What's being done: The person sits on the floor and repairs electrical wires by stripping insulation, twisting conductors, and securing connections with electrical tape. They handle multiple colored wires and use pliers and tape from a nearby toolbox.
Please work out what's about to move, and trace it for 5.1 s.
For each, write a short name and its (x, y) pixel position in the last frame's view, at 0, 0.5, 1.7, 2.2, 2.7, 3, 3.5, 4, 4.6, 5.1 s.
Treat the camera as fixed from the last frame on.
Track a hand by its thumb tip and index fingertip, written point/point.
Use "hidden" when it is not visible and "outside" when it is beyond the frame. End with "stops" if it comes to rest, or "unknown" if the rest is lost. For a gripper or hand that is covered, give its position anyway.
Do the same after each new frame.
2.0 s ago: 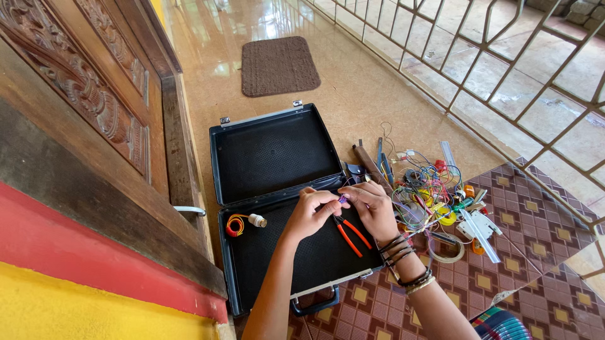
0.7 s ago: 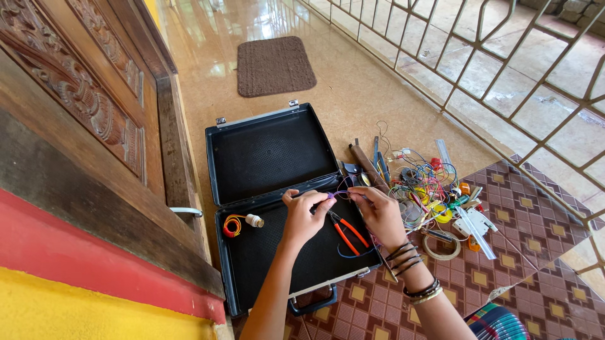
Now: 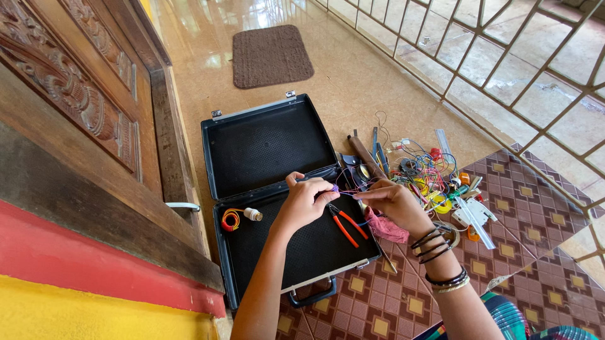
bulb holder with coiled purple and blue wires: (335, 189) (330, 181) (327, 179) (305, 167) (314, 168) (315, 172) (315, 173) (289, 159) (299, 186) (293, 174)
left hand: (338, 194)/(335, 193) (331, 184)/(329, 187) (329, 183)/(328, 186) (309, 168)/(309, 174) (318, 170)/(314, 172) (318, 176)/(316, 178) (317, 176)/(315, 179) (295, 160)/(295, 165) (308, 167)/(294, 178) (311, 175)/(286, 180)
right hand: (369, 206)/(356, 195) (364, 193)/(371, 186) (362, 197)/(356, 201) (364, 209)/(360, 197) (355, 212)/(349, 187) (367, 181)/(369, 184) (380, 186)/(371, 184) (362, 224)/(369, 198) (377, 186)/(407, 161) (376, 194)/(371, 183)

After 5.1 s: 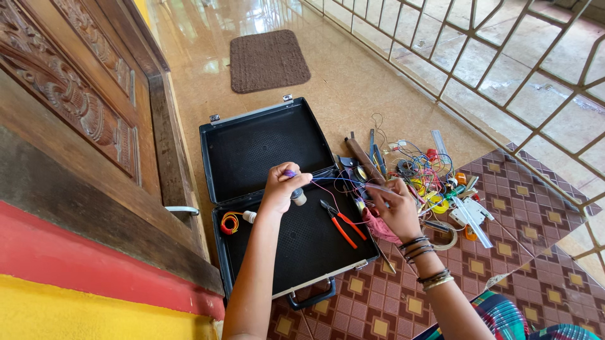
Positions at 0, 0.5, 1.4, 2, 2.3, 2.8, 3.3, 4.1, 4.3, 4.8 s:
bulb holder with coiled purple and blue wires: (291, 176) (299, 180) (291, 178) (285, 173) (291, 175) (299, 180) (283, 174) (292, 180) (283, 178) (269, 168)
left hand: (309, 177)/(284, 182) (319, 186)/(292, 186) (310, 180)/(282, 185) (304, 173)/(277, 179) (311, 178)/(284, 182) (320, 181)/(291, 186) (303, 174)/(275, 182) (310, 182)/(284, 187) (300, 177)/(276, 185) (287, 162)/(264, 174)
right hand: (373, 195)/(369, 184) (340, 188)/(330, 180) (351, 195)/(350, 157) (365, 227)/(329, 218) (353, 190)/(354, 182) (369, 169)/(379, 177) (378, 197)/(375, 194) (384, 166)/(401, 143) (429, 157)/(412, 136) (383, 202)/(380, 204)

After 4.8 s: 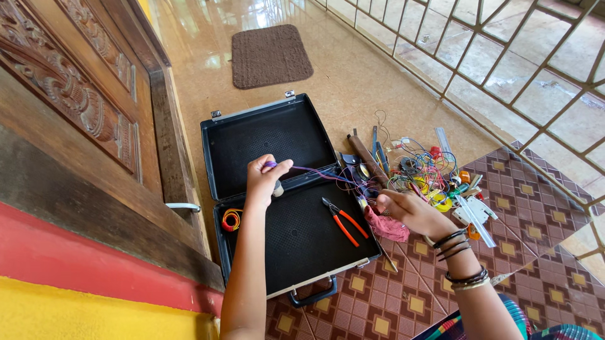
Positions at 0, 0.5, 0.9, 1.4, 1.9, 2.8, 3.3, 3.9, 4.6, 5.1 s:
bulb holder with coiled purple and blue wires: (271, 166) (283, 171) (296, 174) (323, 182) (340, 187) (337, 177) (348, 189) (331, 184) (352, 191) (342, 184)
left hand: (290, 161)/(267, 173) (302, 168)/(276, 178) (314, 171)/(288, 181) (334, 191)/(318, 193) (338, 188)/(346, 196) (337, 184)/(341, 179) (347, 194)/(355, 188) (324, 178)/(332, 174) (349, 196)/(352, 194) (336, 183)/(344, 190)
right hand: (387, 202)/(384, 203) (383, 213)/(368, 188) (410, 171)/(414, 148) (351, 189)/(348, 185) (365, 170)/(362, 167) (345, 187)/(349, 184) (351, 175)/(349, 178) (340, 196)/(342, 193) (361, 191)/(360, 188) (352, 184)/(339, 182)

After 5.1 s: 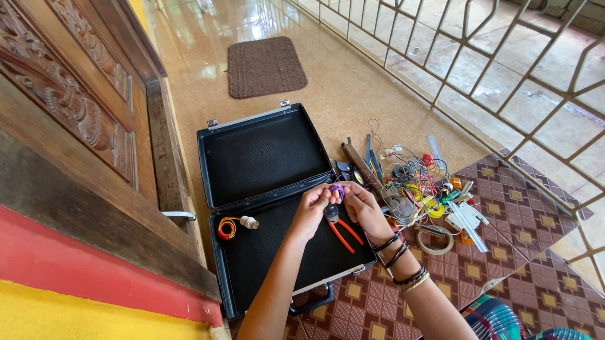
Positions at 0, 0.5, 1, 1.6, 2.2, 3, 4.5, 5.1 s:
bulb holder with coiled purple and blue wires: (337, 191) (337, 191) (340, 196) (349, 189) (362, 217) (351, 200) (353, 186) (354, 194)
left hand: (331, 189)/(338, 196) (336, 192)/(341, 200) (336, 195)/(338, 196) (345, 190)/(341, 186) (353, 213)/(362, 208) (342, 195)/(346, 191) (347, 187)/(345, 193) (348, 196)/(347, 200)
right hand: (347, 191)/(334, 188) (343, 195)/(340, 189) (351, 196)/(346, 185) (353, 192)/(347, 188) (373, 193)/(369, 192) (361, 212)/(355, 207) (354, 200)/(352, 192) (353, 203)/(357, 196)

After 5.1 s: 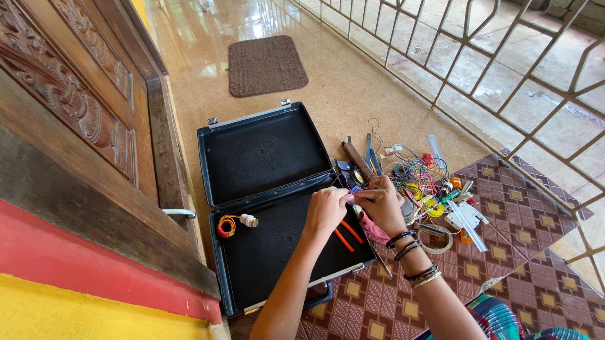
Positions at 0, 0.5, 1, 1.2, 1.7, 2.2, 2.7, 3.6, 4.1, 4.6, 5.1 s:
bulb holder with coiled purple and blue wires: (353, 193) (351, 190) (301, 175) (314, 170) (325, 177) (326, 181) (356, 204) (337, 186) (342, 182) (340, 174) (342, 175)
left hand: (347, 194)/(346, 198) (342, 194)/(345, 193) (290, 179)/(293, 171) (304, 173)/(305, 169) (316, 181)/(316, 175) (316, 183)/(318, 179) (344, 200)/(346, 196) (326, 187)/(332, 177) (334, 185)/(335, 179) (330, 177)/(334, 170) (332, 180)/(337, 170)
right hand: (352, 201)/(356, 194) (353, 197)/(353, 192) (363, 192)/(361, 189) (346, 192)/(347, 184) (331, 186)/(330, 186) (324, 211)/(320, 204) (355, 179)/(353, 175) (355, 188)/(363, 177) (340, 194)/(343, 186) (336, 187)/(337, 177) (334, 186)/(332, 179)

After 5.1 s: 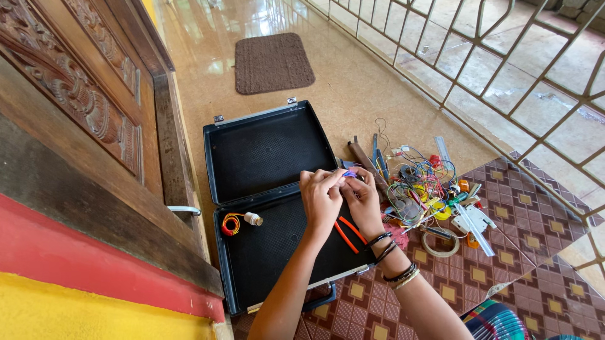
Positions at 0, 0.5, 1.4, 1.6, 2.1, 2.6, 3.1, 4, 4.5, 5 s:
bulb holder with coiled purple and blue wires: (349, 175) (353, 177) (343, 179) (345, 179) (341, 179) (352, 196) (347, 197) (341, 180) (340, 177) (336, 175)
left hand: (339, 180)/(344, 170) (351, 181)/(346, 167) (338, 183)/(337, 176) (334, 182)/(336, 175) (327, 179)/(331, 170) (337, 189)/(343, 184) (337, 189)/(343, 183) (331, 181)/(331, 174) stops
right hand: (341, 186)/(339, 178) (349, 186)/(348, 178) (344, 190)/(346, 183) (346, 190)/(341, 192) (346, 192)/(343, 197) (355, 185)/(349, 172) (351, 192)/(345, 191) (342, 196)/(342, 184) (338, 186)/(340, 182) (335, 189)/(338, 184)

